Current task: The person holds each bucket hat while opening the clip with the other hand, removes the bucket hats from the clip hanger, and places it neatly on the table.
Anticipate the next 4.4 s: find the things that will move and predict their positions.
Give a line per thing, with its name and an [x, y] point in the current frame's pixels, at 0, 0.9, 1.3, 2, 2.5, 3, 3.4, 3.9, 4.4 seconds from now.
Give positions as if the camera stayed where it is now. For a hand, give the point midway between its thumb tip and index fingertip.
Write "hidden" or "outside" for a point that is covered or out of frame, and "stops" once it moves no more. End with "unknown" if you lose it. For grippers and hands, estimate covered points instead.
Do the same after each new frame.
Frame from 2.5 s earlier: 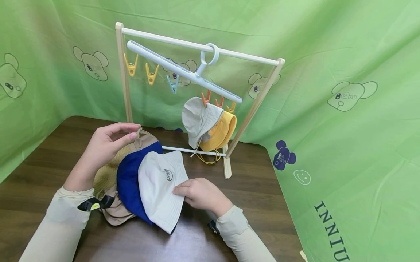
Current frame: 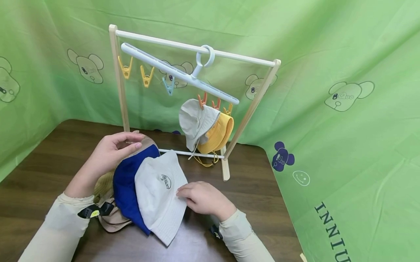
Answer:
left hand: [154, 142] [161, 150] [164, 150] [176, 138] [186, 133] [196, 122] [205, 117] [212, 109] [216, 103]
right hand: [192, 197] [202, 182] [204, 175] [208, 167] [211, 163] [214, 151] [215, 145] [216, 139] [215, 136]

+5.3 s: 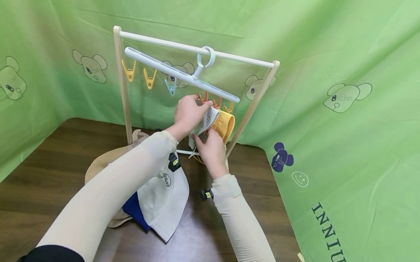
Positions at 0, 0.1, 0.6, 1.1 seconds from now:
light grey bucket hat with chin cord: [205, 123] [205, 123] [199, 127] [197, 129]

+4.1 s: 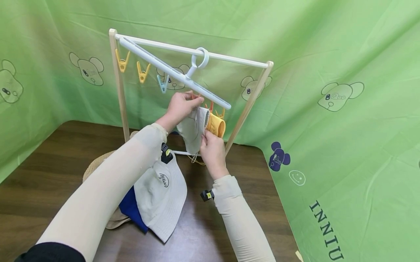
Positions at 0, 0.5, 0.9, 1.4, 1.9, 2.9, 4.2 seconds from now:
right hand: [213, 136] [214, 136] [214, 138] [215, 139] [216, 140] [219, 142] [224, 146]

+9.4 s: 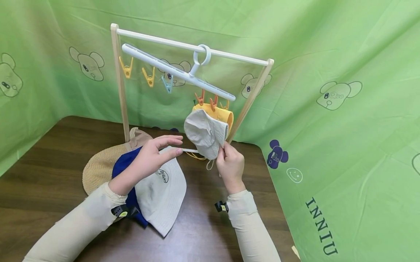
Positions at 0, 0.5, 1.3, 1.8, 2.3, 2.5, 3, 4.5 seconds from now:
light grey bucket hat with chin cord: [205, 133] [203, 136] [199, 143] [195, 148] [190, 154] [190, 157] [188, 164] [184, 179]
left hand: [194, 148] [195, 157] [191, 155] [188, 154] [187, 154] [187, 155] [187, 158] [184, 160]
right hand: [232, 146] [230, 149] [226, 156] [224, 161] [220, 164] [219, 167] [218, 172] [210, 191]

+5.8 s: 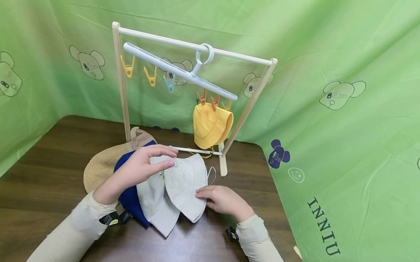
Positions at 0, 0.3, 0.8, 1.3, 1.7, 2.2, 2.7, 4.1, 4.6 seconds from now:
left hand: [186, 160] [186, 159] [186, 159] [186, 159] [186, 160] [192, 165] [206, 161] [227, 118] [230, 111]
right hand: [213, 198] [215, 196] [220, 181] [228, 177] [230, 173] [233, 171] [233, 171] [234, 165] [234, 165]

